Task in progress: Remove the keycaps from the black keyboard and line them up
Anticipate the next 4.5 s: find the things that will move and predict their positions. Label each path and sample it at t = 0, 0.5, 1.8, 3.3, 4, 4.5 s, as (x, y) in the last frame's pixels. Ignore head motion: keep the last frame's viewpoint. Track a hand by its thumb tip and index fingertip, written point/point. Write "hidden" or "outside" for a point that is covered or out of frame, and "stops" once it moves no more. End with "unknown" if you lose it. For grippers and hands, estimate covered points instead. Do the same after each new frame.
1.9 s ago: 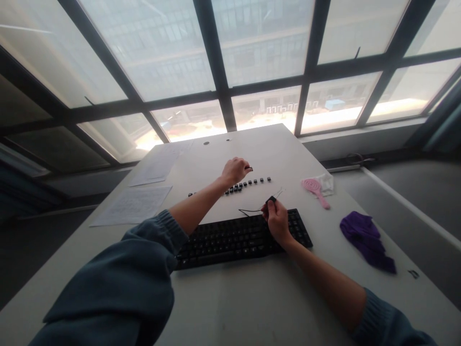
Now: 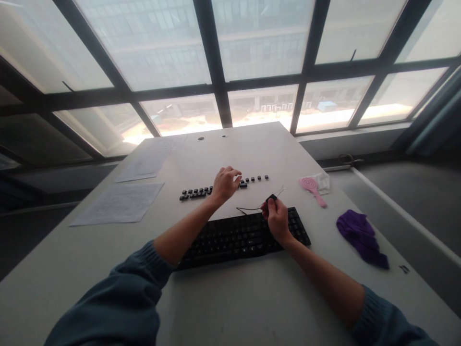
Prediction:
wire keycap puller: (273, 199) (283, 196) (264, 210) (267, 206) (274, 206) (277, 205)
small black keycap: hidden hidden hidden hidden (264, 214) (251, 205)
left hand: (241, 177)/(242, 175) (265, 223)/(264, 218) (264, 226)/(264, 221) (264, 220)/(265, 217) (267, 220)/(267, 215) (253, 207)/(252, 202)
right hand: (270, 198)/(265, 207) (281, 194)/(275, 203) (263, 213)/(266, 221) (266, 209)/(269, 218) (270, 209)/(268, 217) (274, 206)/(269, 214)

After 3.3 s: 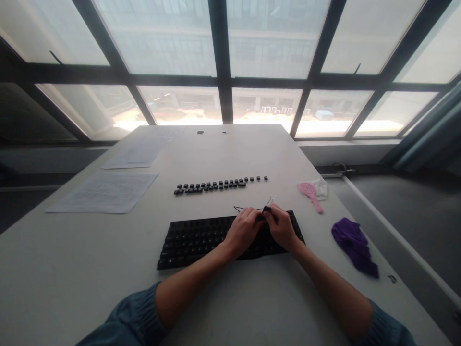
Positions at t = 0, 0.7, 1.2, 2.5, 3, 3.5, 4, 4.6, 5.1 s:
wire keycap puller: (267, 209) (274, 209) (277, 208) (280, 203) (270, 208) (269, 208) (266, 212) (273, 209) (277, 203)
small black keycap: hidden (263, 216) (251, 206) (250, 184) stops
left hand: (262, 222)/(264, 219) (265, 223)/(265, 217) (253, 209)/(251, 203) (250, 183)/(252, 182) (264, 225)/(265, 220) (264, 226)/(266, 219) (264, 225)/(264, 223) (267, 220)/(267, 219) (268, 222)/(269, 216)
right hand: (266, 212)/(268, 221) (270, 212)/(267, 220) (274, 209)/(269, 217) (277, 205)/(271, 212) (270, 210)/(271, 218) (269, 210)/(270, 218) (267, 214)/(271, 223) (272, 212)/(273, 221) (274, 207)/(273, 214)

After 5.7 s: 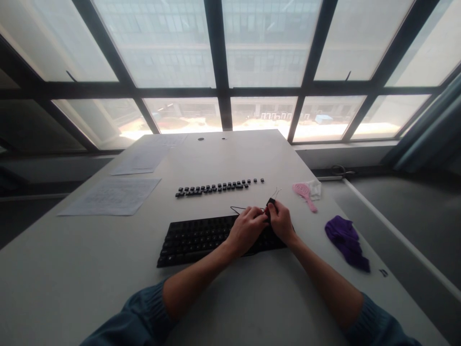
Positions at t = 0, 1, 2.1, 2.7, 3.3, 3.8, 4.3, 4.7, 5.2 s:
wire keycap puller: (272, 202) (270, 202) (271, 206) (268, 209) (269, 211) (269, 211) (269, 211) (272, 206) (277, 202)
small black keycap: (266, 215) (251, 185) stops
left hand: (266, 224)/(269, 220) (253, 185)/(252, 184) (256, 219)/(264, 220) (256, 220)/(263, 221) (264, 218)/(265, 221) (263, 218)/(266, 220) (262, 218)/(266, 220) (267, 219)/(268, 216) (268, 222)/(273, 217)
right hand: (269, 204)/(267, 211) (268, 204)/(266, 211) (271, 208)/(271, 215) (268, 211)/(271, 219) (269, 212)/(272, 221) (269, 212)/(273, 222) (269, 212)/(271, 221) (272, 208)/(273, 215) (276, 204)/(275, 212)

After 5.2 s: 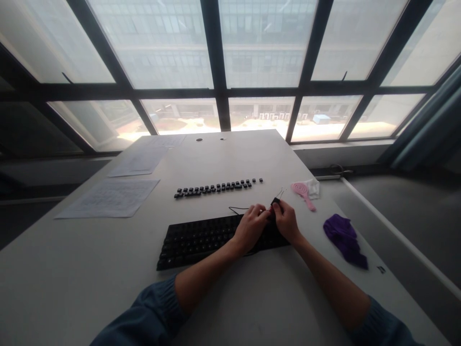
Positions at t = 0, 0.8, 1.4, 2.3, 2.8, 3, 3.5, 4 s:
wire keycap puller: (276, 202) (277, 200) (276, 200) (279, 202) (271, 207) (271, 207) (265, 210) (266, 210)
small black keycap: (269, 213) (255, 182) stops
left hand: (267, 221)/(272, 216) (257, 182)/(257, 182) (257, 184)/(257, 183) (259, 221)/(263, 219) (264, 227)/(265, 219) (264, 226)/(265, 219) (263, 227)/(264, 220) (263, 220)/(264, 222)
right hand: (275, 204)/(274, 211) (275, 202)/(271, 209) (275, 202)/(271, 209) (277, 203)/(274, 211) (271, 209)/(271, 217) (271, 209)/(271, 217) (267, 212)/(270, 220) (266, 215)/(267, 219)

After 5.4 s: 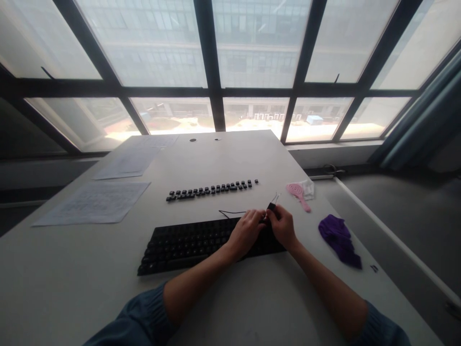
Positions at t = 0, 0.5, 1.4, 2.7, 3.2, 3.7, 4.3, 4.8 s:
small black keycap: (264, 217) (261, 209) (255, 184) stops
left hand: (262, 225)/(267, 217) (264, 211)/(265, 207) (257, 184)/(256, 183) (265, 230)/(265, 221) (264, 222)/(265, 223) (264, 222)/(268, 223) (266, 220)/(268, 223) (260, 214)/(267, 216)

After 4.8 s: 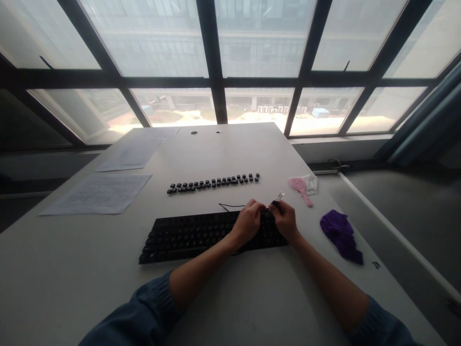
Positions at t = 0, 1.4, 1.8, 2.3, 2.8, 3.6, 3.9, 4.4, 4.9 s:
wire keycap puller: (276, 204) (275, 205) (273, 204) (275, 200) (277, 198) (282, 197) (281, 196) (284, 196) (281, 202)
small black keycap: hidden hidden hidden (267, 212) (269, 211) (261, 175) stops
left hand: (260, 208)/(267, 210) (268, 218)/(269, 215) (268, 216)/(269, 213) (266, 217)/(270, 214) (269, 216)/(272, 213) (263, 176)/(264, 174) (263, 178)/(265, 176) (262, 170)/(262, 168) (267, 214)/(272, 214)
right hand: (271, 206)/(273, 213) (270, 208)/(271, 214) (269, 207)/(271, 213) (271, 204)/(272, 211) (274, 202)/(276, 211) (278, 198)/(277, 208) (278, 198)/(277, 207) (281, 197)/(279, 205) (278, 206)/(280, 213)

